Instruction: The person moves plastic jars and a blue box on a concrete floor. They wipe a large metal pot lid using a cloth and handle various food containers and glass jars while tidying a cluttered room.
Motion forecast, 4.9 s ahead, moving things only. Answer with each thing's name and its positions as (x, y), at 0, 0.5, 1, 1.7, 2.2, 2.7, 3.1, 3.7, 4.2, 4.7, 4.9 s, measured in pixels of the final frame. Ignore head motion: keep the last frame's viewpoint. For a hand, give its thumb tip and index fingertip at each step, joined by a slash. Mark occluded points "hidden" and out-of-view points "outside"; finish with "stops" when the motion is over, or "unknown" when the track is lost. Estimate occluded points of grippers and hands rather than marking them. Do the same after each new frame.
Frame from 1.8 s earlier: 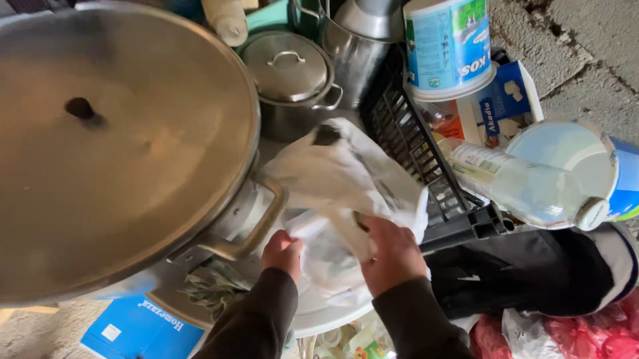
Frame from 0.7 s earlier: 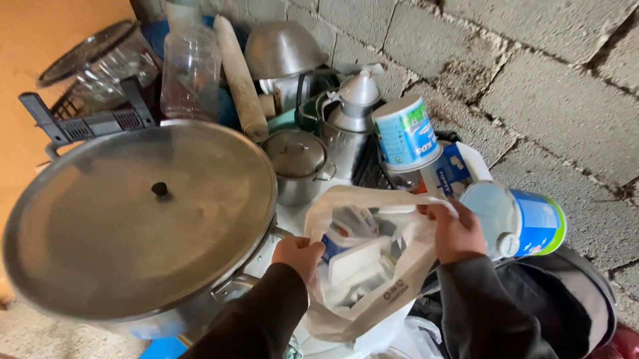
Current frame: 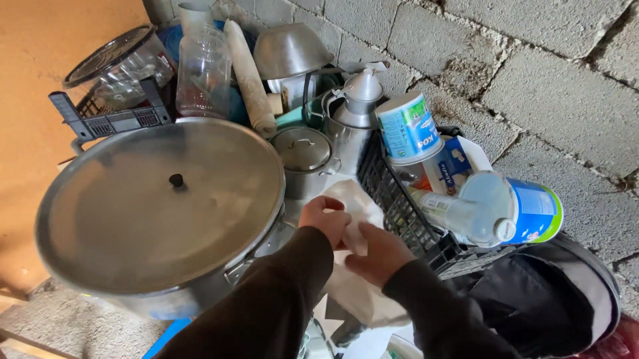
white GM Fashion plastic bag: (357, 259) (371, 244) (345, 164) (151, 151) (142, 149) (172, 170) (172, 175) (175, 172) (149, 169) stops
grey-green cloth: hidden hidden hidden hidden hidden hidden hidden hidden hidden (261, 321) (277, 325)
left hand: (348, 219)/(343, 211) (317, 242)/(318, 211) (268, 190)/(244, 148) (33, 175)/(19, 163) outside/(35, 161) (31, 140)/(34, 171) (167, 175)/(151, 136) (174, 186)/(164, 148) (259, 278)/(268, 268) outside/(263, 326) (262, 358)/(277, 326)
right hand: (337, 262)/(352, 233) (417, 197)/(402, 202) (378, 32)/(377, 57) (60, 18)/(50, 10) (65, 36)/(52, 23) (161, 91)/(163, 84) (192, 99)/(202, 109) (232, 87)/(242, 93) (342, 284)/(345, 267) outside/(267, 319) outside/(281, 319)

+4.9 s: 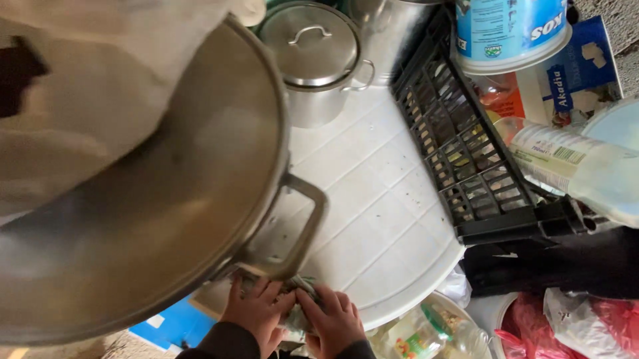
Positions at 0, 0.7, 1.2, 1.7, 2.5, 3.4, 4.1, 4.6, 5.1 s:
grey-green cloth: (297, 302) (427, 232) (377, 149) (324, 177) (275, 277) outside (16, 264) (9, 319) hidden
left hand: (281, 332)/(296, 294) (428, 261)/(442, 236) (374, 163)/(378, 143) (324, 191)/(322, 186) (274, 299)/(267, 275) outside (80, 268)/(66, 187) (136, 341)/(112, 251) outside
right hand: (312, 339)/(301, 290) (419, 263)/(447, 246) (376, 168)/(379, 139) (333, 194)/(313, 168) (287, 285)/(264, 266) outside (34, 295)/(40, 190) outside/(265, 324) outside

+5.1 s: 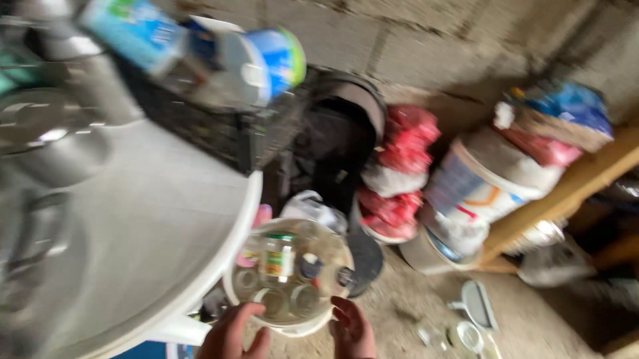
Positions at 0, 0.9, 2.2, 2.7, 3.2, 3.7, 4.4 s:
small glass jar with copper lid and yellow-green label: hidden (487, 320) (439, 329) (448, 329) (469, 312) (473, 304) (449, 292)
left hand: (263, 332)/(263, 309) (416, 305)/(408, 301) (436, 312)/(424, 309) (447, 314)/(442, 316) (473, 311)/(459, 289) (474, 312)/(464, 280) (458, 306)/(419, 269)
right hand: (334, 326)/(332, 301) outside (449, 343)/(446, 341) (455, 345)/(449, 344) (478, 334)/(478, 333) (493, 322)/(487, 315) (475, 305)/(453, 291)

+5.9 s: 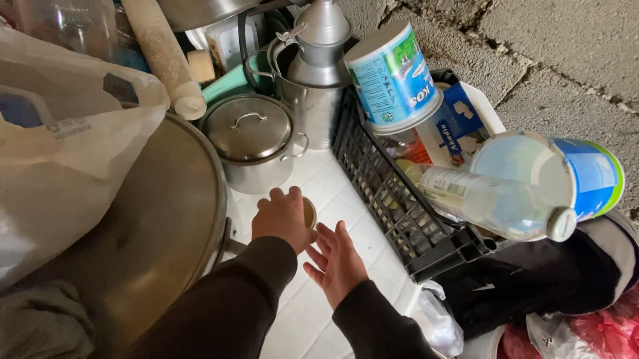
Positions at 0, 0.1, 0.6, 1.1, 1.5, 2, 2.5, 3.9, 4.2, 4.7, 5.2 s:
left hand: (314, 234)/(294, 203) (314, 234)/(292, 203) (302, 230)/(291, 202) (378, 277)/(368, 264) outside outside outside outside outside outside outside
right hand: (342, 224)/(319, 228) (341, 225)/(317, 227) (335, 226)/(316, 229) (386, 326)/(361, 315) outside outside outside outside outside outside outside

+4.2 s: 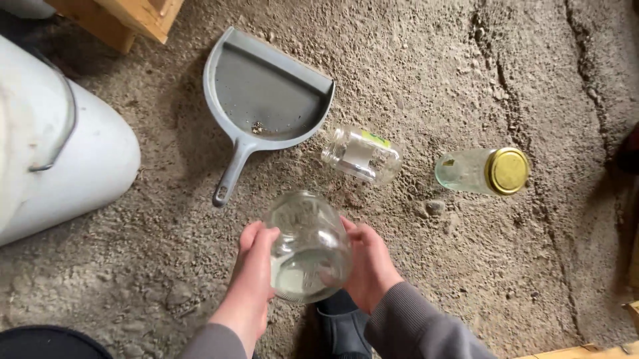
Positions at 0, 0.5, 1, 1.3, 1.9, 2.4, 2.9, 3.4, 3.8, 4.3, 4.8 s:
large lidless glass jar: (306, 247) outside hidden hidden hidden hidden hidden hidden hidden hidden hidden
left hand: (274, 232)/(274, 224) outside unknown
right hand: (350, 231)/(326, 214) outside unknown

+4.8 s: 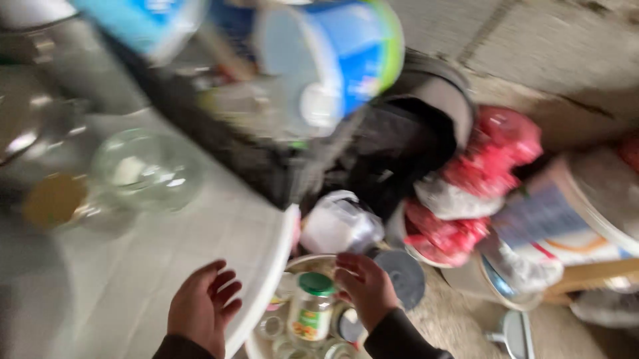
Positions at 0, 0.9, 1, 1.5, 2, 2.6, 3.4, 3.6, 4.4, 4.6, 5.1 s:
left hand: (213, 270)/(223, 262) outside outside outside outside outside outside outside outside outside outside
right hand: (338, 273)/(338, 259) outside outside outside outside outside outside outside outside outside outside

